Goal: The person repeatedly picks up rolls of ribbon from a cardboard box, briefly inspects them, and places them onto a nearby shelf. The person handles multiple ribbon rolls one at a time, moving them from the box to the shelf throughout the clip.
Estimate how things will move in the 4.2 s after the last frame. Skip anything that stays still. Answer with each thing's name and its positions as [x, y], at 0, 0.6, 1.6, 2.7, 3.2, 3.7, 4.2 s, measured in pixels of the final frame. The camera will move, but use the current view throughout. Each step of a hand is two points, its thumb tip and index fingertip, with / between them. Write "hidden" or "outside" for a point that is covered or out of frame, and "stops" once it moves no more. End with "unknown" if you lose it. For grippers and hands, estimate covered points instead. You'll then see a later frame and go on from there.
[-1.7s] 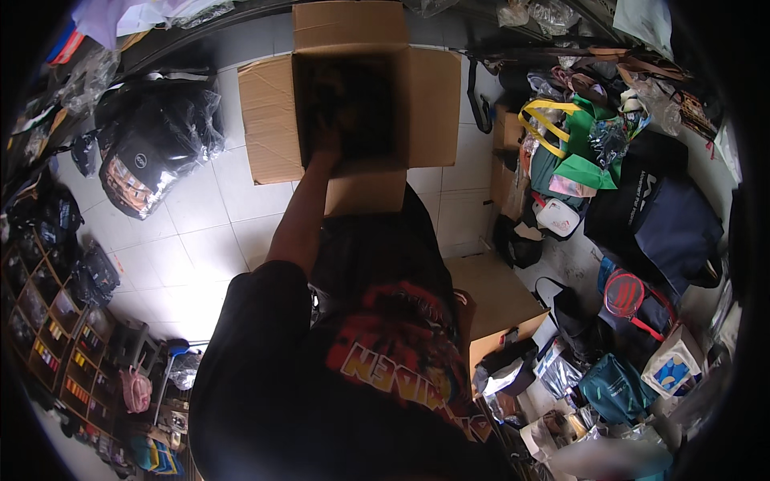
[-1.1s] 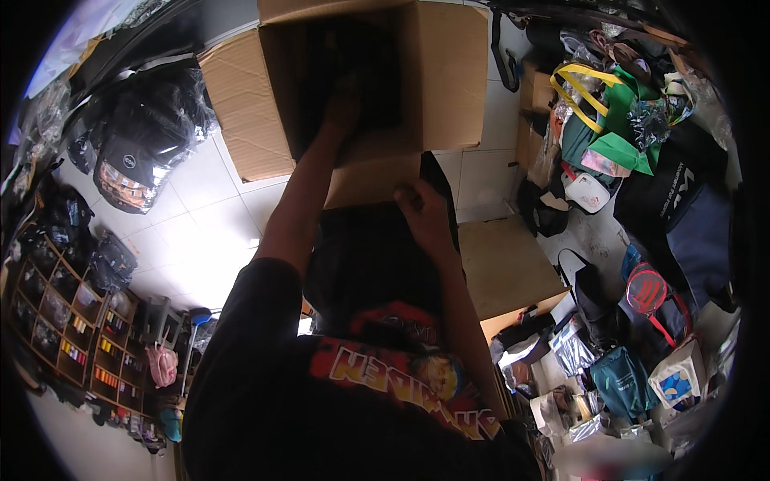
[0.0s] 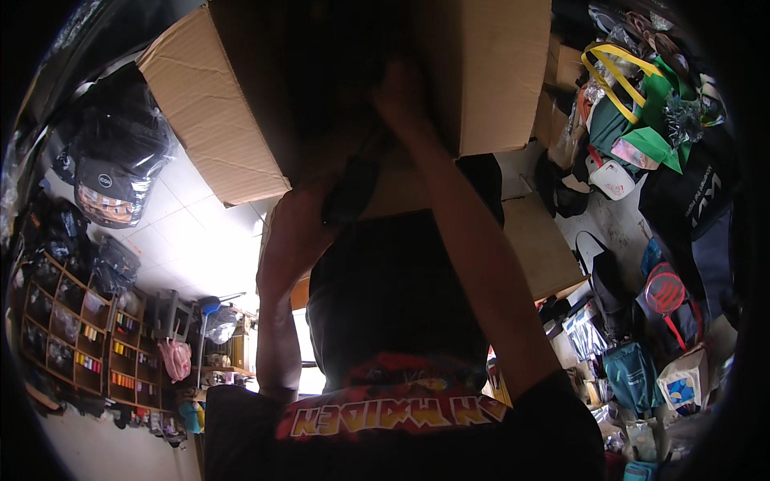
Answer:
brown ribbon roll: [367, 172] [399, 124] [423, 43] hidden hidden [631, 480] [622, 476]
left hand: [340, 213]/[339, 176] [357, 196]/[345, 153] [446, 223]/[445, 125] unknown
right hand: [367, 81]/[385, 55] [371, 75]/[386, 59] [447, 227]/[489, 123] unknown

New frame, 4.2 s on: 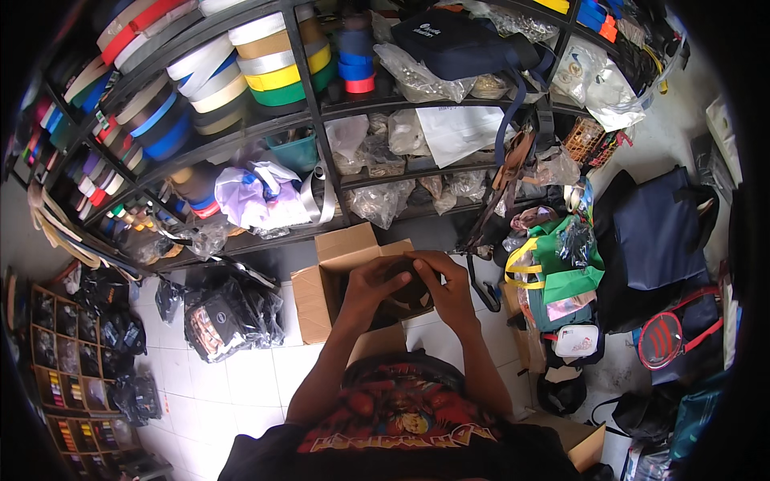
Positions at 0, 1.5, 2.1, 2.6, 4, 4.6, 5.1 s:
brown ribbon roll: [407, 280] [388, 264] [396, 268] [421, 232] [426, 232] [553, 266] [564, 241]
left hand: [407, 273]/[402, 258] [382, 268]/[376, 247] [384, 264]/[386, 245] [410, 238]/[406, 218] [416, 231]/[412, 217] [545, 272]/[534, 252] [561, 248]/[545, 233]
right hand: [417, 264]/[411, 254] [407, 260]/[402, 244] [409, 259]/[408, 244] [441, 235]/[448, 213] [449, 214]/[437, 201] [574, 230]/[544, 237] [588, 225]/[559, 217]

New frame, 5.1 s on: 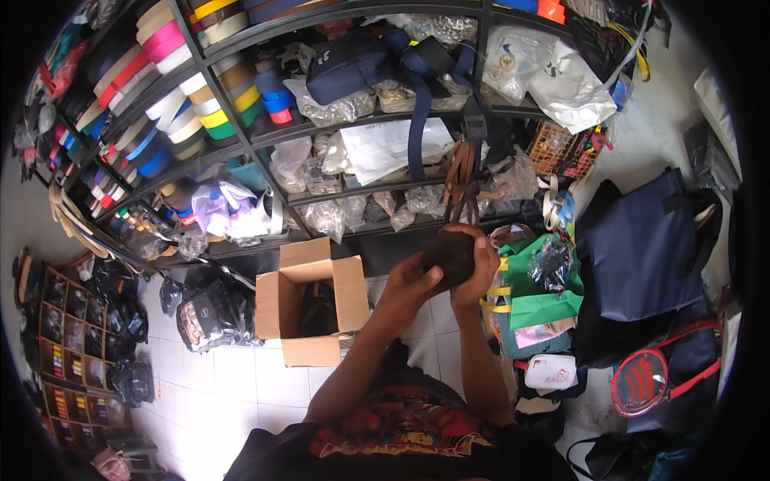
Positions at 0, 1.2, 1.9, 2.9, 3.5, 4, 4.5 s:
brown ribbon roll: [449, 259] [439, 55] [422, 17] outside outside outside hidden
left hand: [438, 266]/[440, 250] [384, 12]/outside [375, 1]/outside outside outside outside [297, 226]/[302, 228]
right hand: [483, 241]/[449, 232] [432, 83]/[462, 57] [418, 37]/[443, 15] outside outside [420, 20]/[431, 10] [416, 168]/[419, 164]

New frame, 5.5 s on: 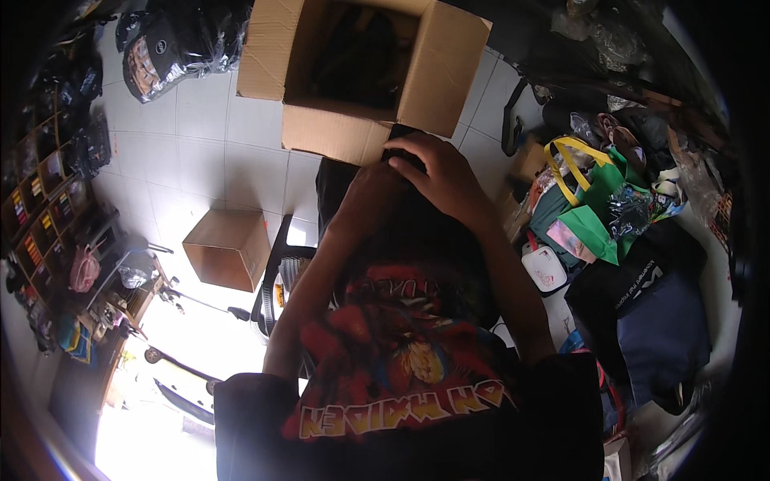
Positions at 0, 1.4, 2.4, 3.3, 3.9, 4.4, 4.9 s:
dark olive ribbon roll: hidden [406, 135] [383, 141] [352, 18] [346, 10] [349, 19] [350, 40]
left hand: [399, 183]/[399, 177] [355, 92]/[356, 93] [384, 83]/[391, 68] [335, 34]/outside [323, 45]/outside [347, 23]/outside [340, 44]/[353, 13]
right hand: [398, 159]/[397, 143] [409, 147]/[419, 138] [389, 154]/[396, 147] [355, 26]/outside [381, 17]/outside [387, 17]/outside [374, 34]/[381, 4]

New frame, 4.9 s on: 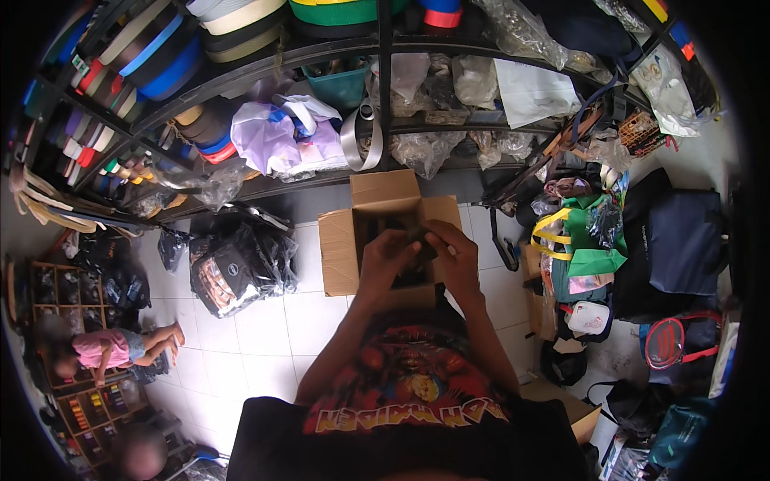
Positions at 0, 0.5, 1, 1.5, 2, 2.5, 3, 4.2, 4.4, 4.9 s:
dark olive ribbon roll: [419, 244] [413, 254] [415, 249] [409, 253] [417, 243] [412, 232] [411, 234] [458, 223] [449, 240] [461, 296]
left hand: [417, 247]/[410, 232] [414, 255]/[410, 241] [410, 253]/[403, 231] [413, 258]/[408, 237] [409, 255]/[401, 230] [411, 244]/[400, 221] [412, 243]/[407, 224] [456, 238]/[449, 223] [445, 247]/[439, 231] [457, 300]/[455, 279]
right hand: [428, 239]/[425, 226] [422, 246]/[419, 233] [423, 245]/[418, 230] [425, 246]/[422, 232] [427, 239]/[426, 221] [429, 239]/[431, 217] [429, 236]/[430, 220] [473, 223]/[463, 207] [474, 237]/[460, 221] [477, 293]/[471, 274]

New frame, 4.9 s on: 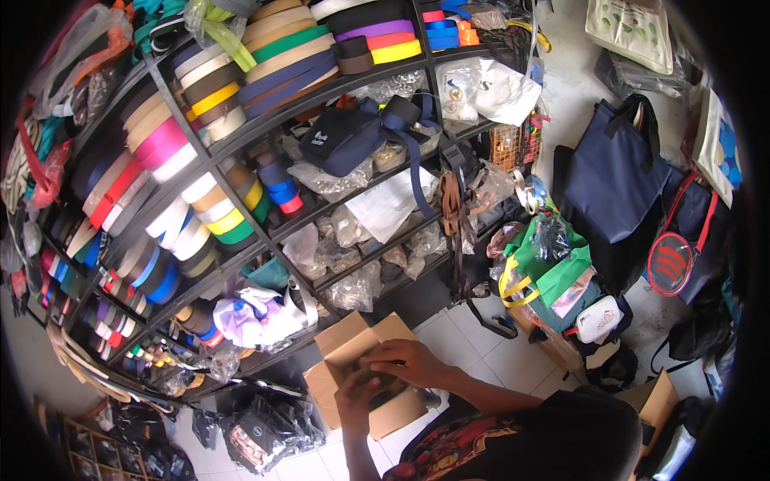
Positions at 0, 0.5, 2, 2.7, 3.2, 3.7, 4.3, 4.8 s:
dark olive ribbon roll: [372, 376] [412, 367] [495, 323] [448, 339] [410, 365] [399, 375] [408, 387] [425, 402]
left hand: [374, 381]/[370, 368] [416, 371]/[409, 360] [495, 324]/[484, 319] [447, 348]/[435, 343] [413, 373]/[403, 362] [397, 382]/[390, 374] [402, 385]/[396, 375] [420, 404]/[417, 397]
right hand: [376, 369]/[366, 358] [417, 360]/[408, 351] [497, 309]/[490, 302] [451, 332]/[447, 324] [409, 360]/[402, 351] [393, 369]/[386, 362] [400, 378]/[393, 372] [421, 391]/[415, 385]

